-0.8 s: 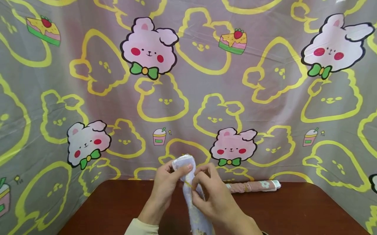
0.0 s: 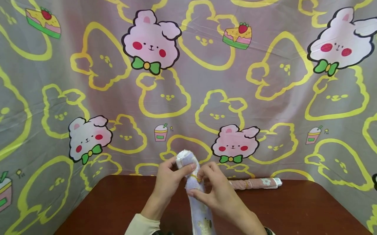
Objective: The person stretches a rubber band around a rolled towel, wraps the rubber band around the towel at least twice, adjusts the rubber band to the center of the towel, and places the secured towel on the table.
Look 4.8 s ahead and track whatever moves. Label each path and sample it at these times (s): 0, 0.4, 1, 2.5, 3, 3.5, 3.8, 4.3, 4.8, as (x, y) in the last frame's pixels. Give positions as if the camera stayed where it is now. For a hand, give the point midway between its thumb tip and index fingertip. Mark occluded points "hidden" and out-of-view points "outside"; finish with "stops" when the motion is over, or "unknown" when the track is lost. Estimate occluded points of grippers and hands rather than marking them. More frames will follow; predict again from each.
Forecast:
purple and yellow striped rolled towel: (197, 196) (202, 195) (195, 193) (200, 190) (195, 188) (200, 184) (201, 189) (198, 187) (199, 185)
yellow rubber band: (194, 176) (190, 184) (194, 176) (197, 175) (192, 177) (198, 177) (199, 178) (194, 178) (199, 172)
right hand: (195, 187) (197, 188) (194, 185) (202, 182) (194, 185) (203, 180) (204, 181) (194, 184) (202, 177)

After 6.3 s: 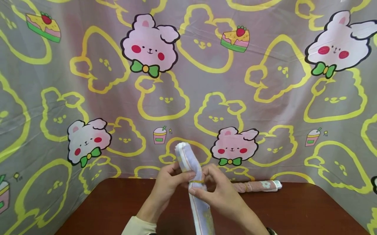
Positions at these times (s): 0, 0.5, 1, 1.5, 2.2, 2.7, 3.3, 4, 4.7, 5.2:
purple and yellow striped rolled towel: (197, 189) (196, 187) (194, 187) (195, 187) (194, 186) (192, 186) (194, 188) (196, 186) (189, 170) (197, 168)
yellow rubber band: (196, 182) (194, 182) (194, 177) (192, 180) (191, 181) (190, 182) (192, 183) (193, 182) (191, 171) (199, 168)
left hand: (194, 171) (193, 169) (193, 172) (191, 170) (193, 170) (193, 168) (193, 170) (190, 170) (181, 162) (174, 160)
right hand: (196, 187) (197, 187) (195, 184) (195, 187) (198, 188) (193, 186) (194, 187) (196, 181) (203, 184) (216, 179)

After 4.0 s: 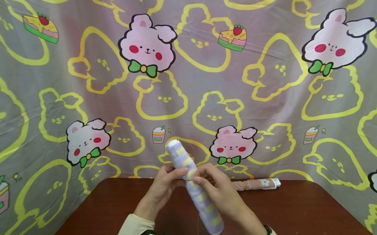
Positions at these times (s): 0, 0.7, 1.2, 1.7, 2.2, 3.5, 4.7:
purple and yellow striped rolled towel: (194, 185) (187, 169) (196, 166) (203, 174) (205, 178) (238, 198) (247, 196)
yellow rubber band: (191, 180) (190, 170) (197, 167) (205, 174) (207, 178) (241, 198) (249, 196)
left hand: (189, 169) (179, 161) (173, 159) (180, 174) (185, 181) (220, 200) (228, 196)
right hand: (194, 179) (201, 182) (215, 177) (223, 175) (227, 176) (260, 197) (268, 197)

